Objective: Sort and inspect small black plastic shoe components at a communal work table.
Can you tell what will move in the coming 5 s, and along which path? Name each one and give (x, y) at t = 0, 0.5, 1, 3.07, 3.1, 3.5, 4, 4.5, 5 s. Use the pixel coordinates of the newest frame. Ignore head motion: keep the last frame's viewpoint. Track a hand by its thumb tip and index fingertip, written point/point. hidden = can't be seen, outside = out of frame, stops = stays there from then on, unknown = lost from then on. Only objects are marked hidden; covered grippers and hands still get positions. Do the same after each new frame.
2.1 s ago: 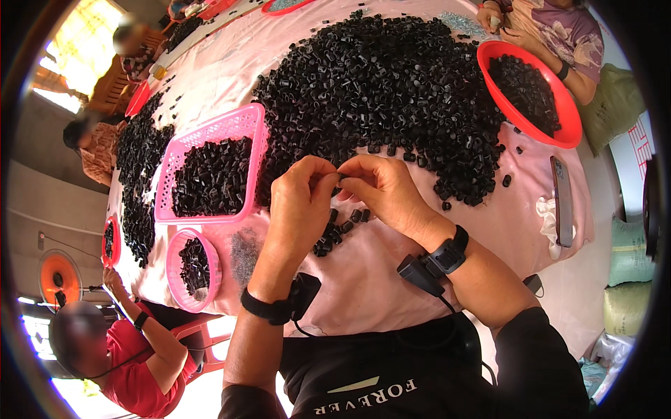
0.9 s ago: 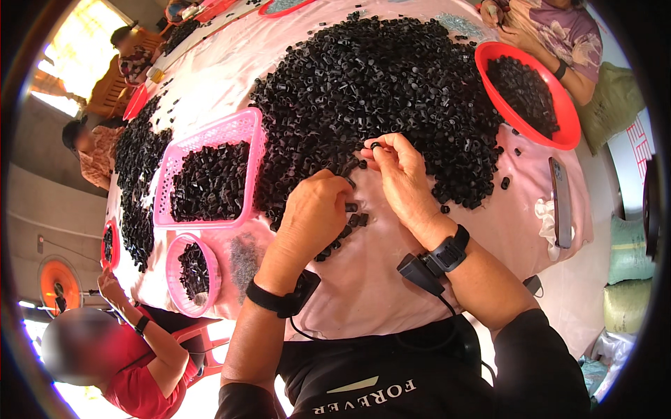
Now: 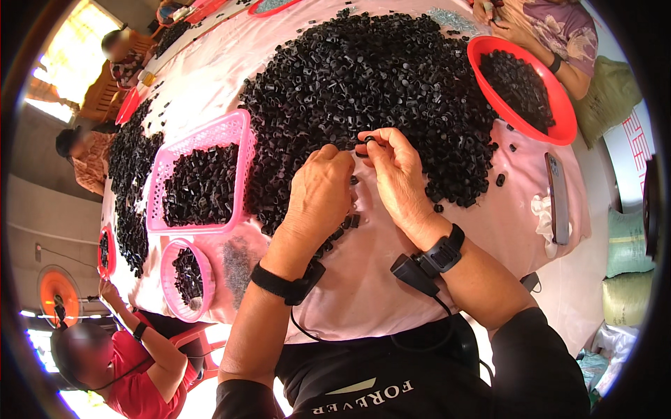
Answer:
small black plastic cap: (369, 139) (372, 138) (348, 156) (329, 187) (329, 186) (329, 180) hidden hidden hidden
left hand: (344, 170)/(348, 166) (345, 179)/(356, 171) (322, 165)/(326, 157) (335, 197)/(331, 167) (334, 197)/(331, 167) (330, 189)/(330, 167) (227, 179)/(209, 155) (309, 201)/(312, 188) (320, 201)/(322, 187)
right hand: (369, 142)/(363, 139) (371, 139)/(366, 138) (351, 158)/(346, 158) (333, 177)/(326, 191) (333, 178)/(326, 192) (335, 173)/(326, 192) (352, 153)/(343, 163) stops

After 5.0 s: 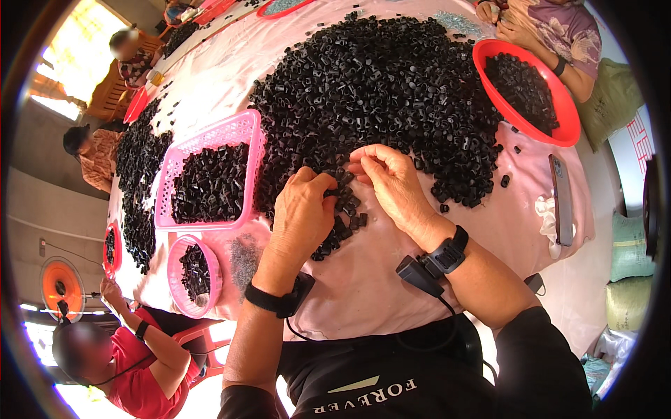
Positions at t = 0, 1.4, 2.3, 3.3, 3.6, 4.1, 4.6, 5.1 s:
small black plastic cap: (331, 193) (339, 173) (333, 187) (325, 221) (325, 221) (327, 214) (329, 214) (330, 220)
small tangled metal springs: hidden hidden (294, 236) (313, 229) (316, 230) stops
left hand: (327, 200)/(330, 186) (280, 246)/(276, 238) (285, 243)/(294, 227) (302, 232)/(309, 219) (307, 231)/(313, 218) (312, 234)/(309, 228) (310, 230)/(312, 233) (311, 232)/(314, 241)
right hand: (362, 156)/(350, 159) (346, 174)/(334, 177) (334, 191)/(330, 191) (323, 232)/(323, 219) (322, 233)/(322, 220) (321, 224)/(326, 215) (323, 227)/(325, 215) (323, 231)/(325, 218)

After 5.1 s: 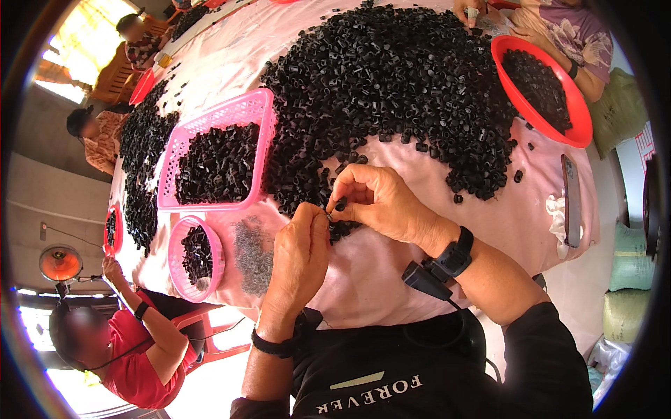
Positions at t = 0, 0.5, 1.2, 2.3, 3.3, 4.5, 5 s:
small black plastic cap: (341, 204) (341, 195) (344, 198) (342, 195) (347, 187) (341, 197) (342, 194)
left hand: (321, 216)/(323, 225) (326, 216)/(323, 211) (329, 216)/(332, 236) (317, 209)/(320, 220) (321, 207)/(327, 225) (331, 219)/(326, 217) (279, 224)/(285, 214)
right hand: (334, 216)/(336, 202) (333, 206)/(337, 196) (332, 208)/(336, 196) (333, 205)/(340, 197) (337, 197)/(341, 187) (331, 210)/(336, 201) (332, 209)/(334, 197)

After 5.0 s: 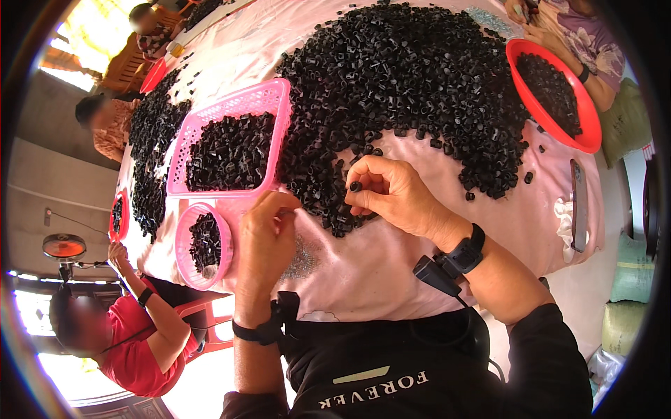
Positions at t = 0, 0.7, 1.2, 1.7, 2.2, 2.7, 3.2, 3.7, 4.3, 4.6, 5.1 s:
small black plastic cap: (355, 186) (355, 182) (350, 196) (349, 199) (356, 177) (367, 158) (377, 140) (389, 132) (389, 130) (386, 132) (371, 148)
left hand: (291, 214)/(297, 204) (287, 234)/(290, 228) (328, 204)/(336, 196) (335, 199)/(349, 186) (344, 172)/(352, 159) (357, 157)/(357, 154) (347, 197)/(352, 191) (342, 161)/(349, 155) (359, 167)/(366, 158) (360, 172)/(366, 162) (357, 146)/(357, 137)
right hand: (345, 200)/(347, 188) (346, 198)/(342, 188) (343, 211)/(341, 205) (346, 211)/(341, 206) (352, 183)/(346, 183) (360, 164)/(358, 166) (374, 144)/(370, 146) (383, 137)/(381, 135) (384, 135)/(379, 131) (382, 138)/(378, 136) (369, 155)/(364, 152)

